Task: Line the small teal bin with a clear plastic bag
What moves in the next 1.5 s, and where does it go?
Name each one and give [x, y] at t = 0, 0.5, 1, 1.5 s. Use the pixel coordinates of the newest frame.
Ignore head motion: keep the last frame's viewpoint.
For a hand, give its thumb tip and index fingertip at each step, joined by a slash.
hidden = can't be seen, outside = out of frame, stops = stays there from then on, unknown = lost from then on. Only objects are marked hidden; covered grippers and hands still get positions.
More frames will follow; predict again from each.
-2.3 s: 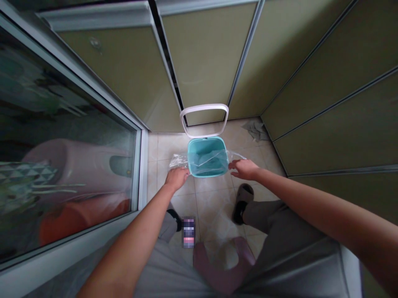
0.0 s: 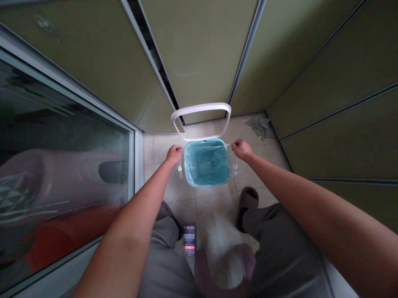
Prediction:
white hinged bin rim: [201, 122] [201, 122] [201, 122] [203, 135]
left hand: [181, 149]/[182, 149] [189, 144]/[189, 147] [176, 135]/[177, 136] [175, 137]/[176, 138]
right hand: [233, 145]/[233, 147] [229, 143]/[229, 146] [232, 140]/[232, 139] [229, 132]/[229, 132]

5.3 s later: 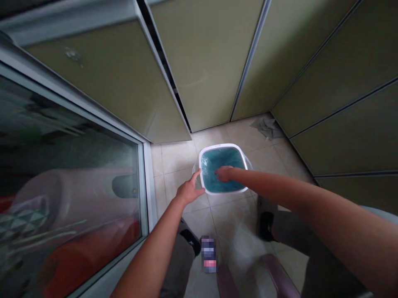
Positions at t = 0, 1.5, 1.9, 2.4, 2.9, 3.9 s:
white hinged bin rim: [223, 169] [223, 169] [223, 169] [223, 169] [223, 171] [215, 131]
left hand: [204, 189]/[199, 169] [203, 139]/[134, 71] [209, 210]/[202, 188] [200, 194]/[195, 182] [199, 193]/[194, 180] [194, 191]/[192, 185]

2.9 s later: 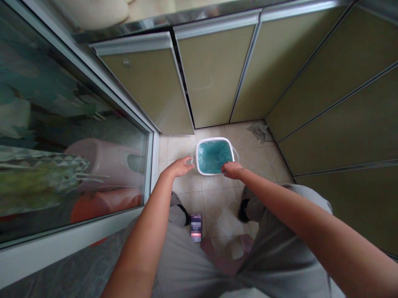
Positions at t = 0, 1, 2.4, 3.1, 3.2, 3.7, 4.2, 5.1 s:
clear plastic bag: [215, 156] [215, 156] [217, 158] [252, 240] [259, 264] [230, 231] [215, 194] [215, 188]
white hinged bin rim: [215, 156] [212, 124] stops
left hand: [194, 165]/[192, 159] [191, 167]/[189, 164] [192, 154]/[191, 158] [171, 242]/[180, 214] [160, 268]/[173, 228] [174, 211]/[179, 187] [197, 184]/[193, 176] [189, 168]/[188, 163]
right hand: [226, 174]/[223, 173] [224, 108]/[226, 110] [249, 141]/[248, 140] [374, 247]/[342, 230] outside/[369, 246] [310, 202]/[294, 189] [241, 170]/[243, 171] [241, 138]/[244, 131]

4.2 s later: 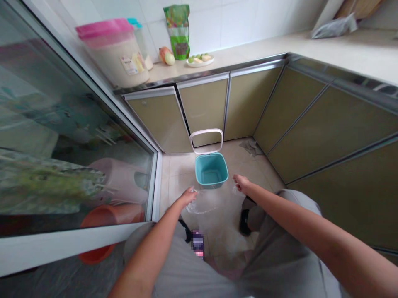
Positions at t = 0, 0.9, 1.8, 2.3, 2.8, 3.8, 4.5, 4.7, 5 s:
white hinged bin rim: [206, 142] [206, 142] [206, 142] [206, 142] [206, 142] [206, 142] [212, 169] [212, 168] [209, 161]
left hand: [197, 192]/[194, 187] [190, 178]/[188, 174] [193, 181]/[192, 178] [199, 194]/[199, 189] [200, 168]/[193, 180] [184, 133]/[189, 146] [190, 181]/[191, 179] [194, 182]/[195, 179] [193, 183]/[195, 180]
right hand: [233, 177]/[235, 177] [230, 150]/[232, 145] [227, 184]/[222, 178] [234, 193]/[230, 191] [229, 181]/[241, 189] [224, 130]/[229, 143] [222, 183]/[221, 182] [223, 181]/[222, 182] [221, 166]/[221, 167]

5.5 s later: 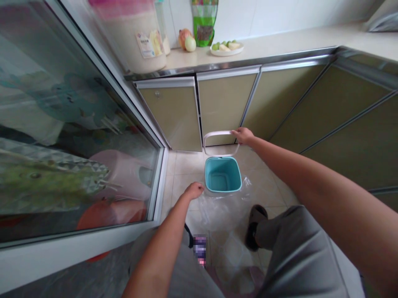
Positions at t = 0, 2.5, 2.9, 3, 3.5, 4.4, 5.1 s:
clear plastic bag: [224, 207] hidden [244, 259] [247, 279] [246, 173] [236, 166] [228, 175]

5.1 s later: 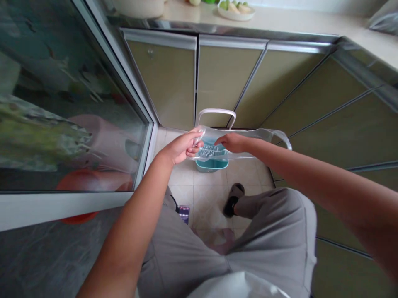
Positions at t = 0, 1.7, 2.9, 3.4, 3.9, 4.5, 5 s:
clear plastic bag: [221, 146] [213, 152] [213, 153] [211, 156] stops
left hand: [204, 135]/[205, 132] [205, 149]/[208, 149] [195, 160]/[195, 161] [194, 167]/[194, 169] [193, 157]/[193, 159] [198, 150]/[198, 146] [192, 143]/[192, 144]

